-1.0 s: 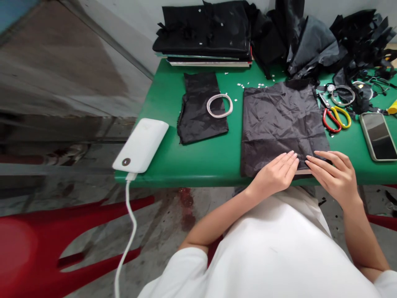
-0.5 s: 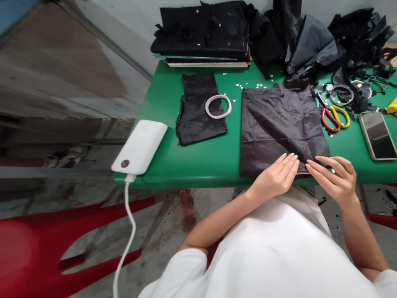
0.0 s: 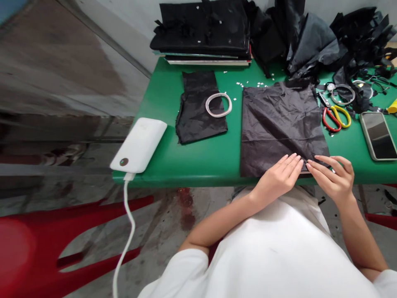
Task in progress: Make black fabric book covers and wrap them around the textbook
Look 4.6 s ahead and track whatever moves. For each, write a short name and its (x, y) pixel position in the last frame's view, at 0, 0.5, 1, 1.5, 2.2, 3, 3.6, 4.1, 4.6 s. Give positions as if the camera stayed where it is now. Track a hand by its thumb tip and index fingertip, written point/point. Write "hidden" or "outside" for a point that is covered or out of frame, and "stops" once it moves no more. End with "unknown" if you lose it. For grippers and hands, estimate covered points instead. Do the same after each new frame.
textbook with white pages: (304, 173) (304, 170) (299, 160) (300, 157) (301, 157) (297, 146) stops
small white piece of tape: hidden hidden (334, 171) (333, 171) (323, 162) (287, 155) hidden hidden hidden
left hand: (296, 172)/(302, 162) (292, 167)/(291, 169) (284, 160)/(302, 148) (286, 159)/(295, 153) (291, 171)/(294, 153) (288, 169)/(289, 148) (286, 168)/(288, 147) (284, 167)/(288, 146) (284, 164)/(288, 146)
right hand: (311, 168)/(304, 171) (310, 166)/(304, 169) (337, 158)/(340, 145) (336, 173)/(336, 169) (325, 165)/(325, 167) (290, 158)/(284, 159) (290, 162)/(280, 160) (289, 167)/(277, 162) (289, 167)/(277, 159)

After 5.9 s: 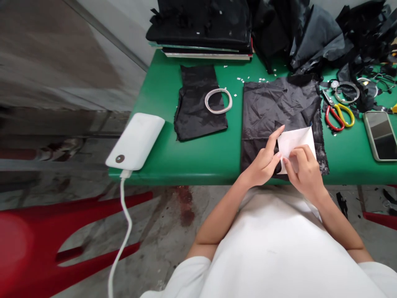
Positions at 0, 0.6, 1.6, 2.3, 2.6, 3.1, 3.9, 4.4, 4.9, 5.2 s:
left hand: (281, 153)/(282, 127) (283, 160)/(292, 135) (282, 162)/(294, 140) (284, 162)/(295, 142) (283, 161)/(294, 141) (285, 162)/(295, 143) (285, 162)/(297, 146) (285, 161)/(296, 149) (285, 156)/(293, 149) (285, 157)/(293, 152)
right hand: (286, 159)/(287, 161) (288, 159)/(289, 167) (291, 159)/(292, 169) stops

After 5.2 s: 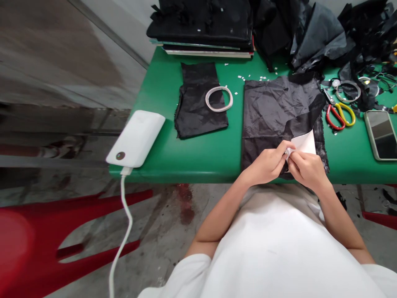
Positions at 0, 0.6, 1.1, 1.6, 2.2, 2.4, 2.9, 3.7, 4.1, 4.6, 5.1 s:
textbook with white pages: (303, 146) (303, 146) (303, 146) (303, 146) (303, 146) (303, 146) (302, 154) (300, 154) (305, 161) hidden hidden
small white piece of tape: hidden hidden hidden hidden hidden hidden (327, 151) (335, 146) (335, 146) hidden hidden
left hand: (286, 156)/(294, 151) (286, 156)/(294, 152) (286, 156)/(294, 151) (286, 155)/(293, 152) (286, 155)/(293, 151) (286, 155)/(293, 150) (283, 154)/(291, 149) (285, 153)/(295, 143) (292, 170)/(290, 132) (295, 162)/(305, 151) (296, 164)/(307, 152)
right hand: (291, 158)/(293, 167) (293, 159)/(294, 168) (293, 159)/(293, 166) (291, 159)/(292, 167) (293, 159)/(294, 167) (294, 159)/(294, 167) (331, 152)/(332, 161) (312, 160)/(303, 159) (310, 159)/(302, 164) (320, 156)/(317, 151) (314, 158)/(313, 164)

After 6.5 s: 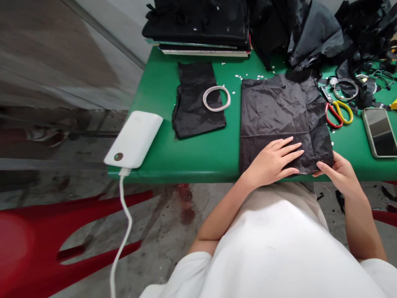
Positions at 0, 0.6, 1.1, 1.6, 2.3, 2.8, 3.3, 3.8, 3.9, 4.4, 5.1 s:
textbook with white pages: hidden hidden hidden (309, 168) (309, 168) (309, 168) (309, 168) (307, 163) (306, 162) (303, 157) (304, 156)
left hand: (298, 171)/(303, 153) (298, 172)/(308, 153) (297, 173)/(307, 153) (297, 169)/(302, 147) (289, 162)/(301, 149) (291, 164)/(301, 149) (291, 164)/(301, 149) (294, 171)/(300, 146) (295, 172)/(300, 146) (289, 155)/(291, 147) (286, 156)/(294, 142)
right hand: (316, 163)/(314, 157) (315, 165)/(313, 163) (312, 169)/(319, 161) (314, 163)/(330, 160) (317, 159)/(335, 148) (302, 163)/(299, 169) (301, 165)/(297, 163) (306, 169)/(303, 161) (311, 166)/(306, 160) (298, 141)/(303, 143) (296, 135)/(299, 137)

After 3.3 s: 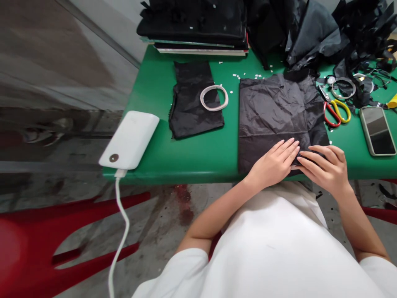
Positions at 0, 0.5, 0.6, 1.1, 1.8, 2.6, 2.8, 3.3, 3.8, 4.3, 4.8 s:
textbook with white pages: (296, 168) (297, 163) (297, 162) (299, 157) (299, 157) (302, 158) (302, 158) (303, 160) stops
left hand: (290, 163)/(299, 148) (293, 170)/(298, 145) (294, 171)/(298, 146) (287, 155)/(289, 146) (285, 155)/(292, 141) (286, 160)/(292, 155) (294, 167)/(292, 156) (291, 164)/(293, 159) (287, 164)/(297, 160) (295, 158)/(289, 153) (293, 153)/(288, 160)
right hand: (299, 164)/(296, 163) (304, 168)/(301, 160) (309, 165)/(304, 159) (297, 140)/(302, 142) (294, 134)/(297, 136) (301, 134)/(305, 140) (303, 135)/(304, 140) (307, 143)/(299, 134) (299, 154)/(298, 156) stops

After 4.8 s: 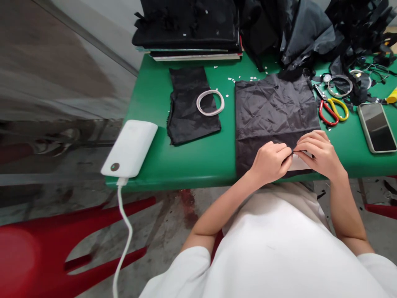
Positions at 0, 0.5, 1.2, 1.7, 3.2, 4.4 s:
left hand: (291, 154)/(286, 161) (291, 155)/(288, 161) (294, 157)/(290, 159) (292, 155)/(287, 163) (290, 154)/(288, 162) (281, 170)/(287, 160)
right hand: (293, 154)/(294, 155) (296, 151)/(299, 152) (295, 150)/(297, 151) (295, 152)/(297, 153) (295, 153)/(296, 153) (310, 159)/(305, 163)

